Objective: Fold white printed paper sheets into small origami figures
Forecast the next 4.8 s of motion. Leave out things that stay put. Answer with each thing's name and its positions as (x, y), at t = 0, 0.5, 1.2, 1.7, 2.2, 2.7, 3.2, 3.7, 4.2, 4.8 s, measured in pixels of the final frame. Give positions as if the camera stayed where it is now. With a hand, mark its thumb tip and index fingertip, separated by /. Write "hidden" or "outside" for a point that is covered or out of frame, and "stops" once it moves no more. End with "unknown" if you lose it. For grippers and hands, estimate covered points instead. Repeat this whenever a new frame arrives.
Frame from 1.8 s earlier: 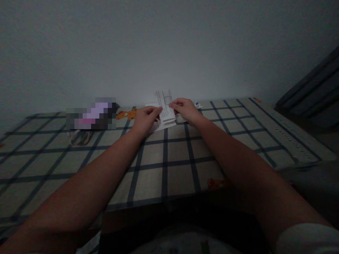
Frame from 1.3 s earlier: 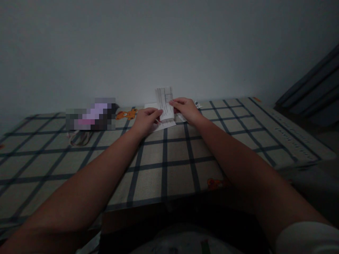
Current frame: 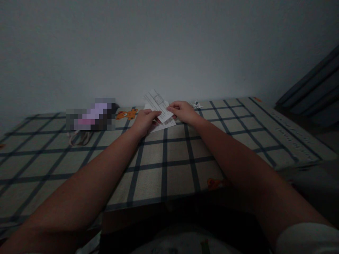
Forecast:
white printed paper sheet: (159, 106) (156, 103) (158, 106) (159, 106) (163, 106) (165, 107) (164, 113) (167, 115) (167, 117) (162, 111)
left hand: (162, 112)/(162, 117) (162, 109)/(162, 113) (158, 106)/(158, 109) (158, 108)/(160, 105) (159, 103)/(166, 108) (166, 112)/(164, 115) (163, 110)/(162, 108) (165, 113)/(165, 114) (165, 113)/(165, 114) (159, 107)/(160, 107)
right hand: (167, 109)/(168, 112) (167, 107)/(169, 112) (167, 107)/(165, 109) (168, 107)/(165, 99) (167, 105)/(169, 110) (167, 105)/(167, 104) (166, 108)/(169, 112) (166, 107)/(169, 111) (166, 108)/(168, 112) (166, 109)/(169, 109)

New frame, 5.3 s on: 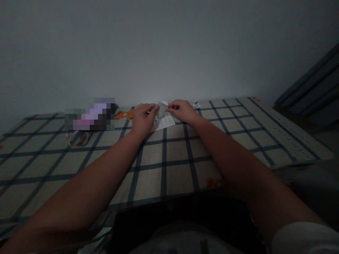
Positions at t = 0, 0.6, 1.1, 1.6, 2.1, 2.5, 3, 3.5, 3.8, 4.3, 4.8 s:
white printed paper sheet: (162, 111) (163, 112) (161, 112) (167, 116) (167, 115) (165, 113) (165, 120) (163, 117) (163, 117) (162, 115) (163, 114)
left hand: (159, 108)/(160, 109) (160, 108)/(159, 108) (158, 106)/(158, 106) (161, 114)/(160, 116) (160, 113)/(159, 115) (161, 111)/(161, 113) (162, 112)/(162, 113) (159, 109)/(159, 111) stops

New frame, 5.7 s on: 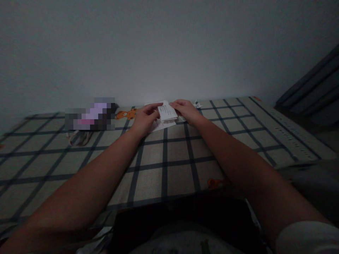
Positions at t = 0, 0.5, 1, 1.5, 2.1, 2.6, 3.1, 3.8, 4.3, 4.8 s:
white printed paper sheet: (167, 112) (163, 109) (164, 108) (163, 107) (159, 102) (165, 100) (162, 103) stops
left hand: (162, 112)/(162, 104) (159, 107)/(158, 114) (161, 108)/(158, 108) (163, 109)/(164, 107) (155, 109)/(156, 102) (149, 97)/(161, 103) (160, 107)/(158, 104) (161, 108)/(159, 104) (164, 110)/(161, 106) (163, 110)/(160, 106)
right hand: (169, 103)/(172, 109) (168, 106)/(168, 110) (166, 108)/(168, 111) (167, 105)/(172, 110) (174, 107)/(168, 104) (170, 102)/(171, 104) (170, 103)/(173, 102) (169, 104)/(171, 107) (168, 103)/(172, 107) (166, 106)/(167, 107)

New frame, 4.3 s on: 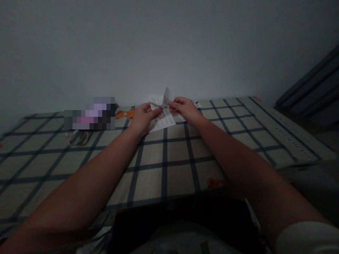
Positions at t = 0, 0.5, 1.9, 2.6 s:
white printed paper sheet: (163, 103) (162, 102) (161, 110) (160, 110)
left hand: (164, 110)/(161, 106) (163, 110)/(160, 106) (166, 120)/(159, 105) (165, 114)/(160, 106)
right hand: (168, 103)/(172, 106) (166, 106)/(167, 107) (167, 117)/(165, 117) (166, 114)/(167, 113)

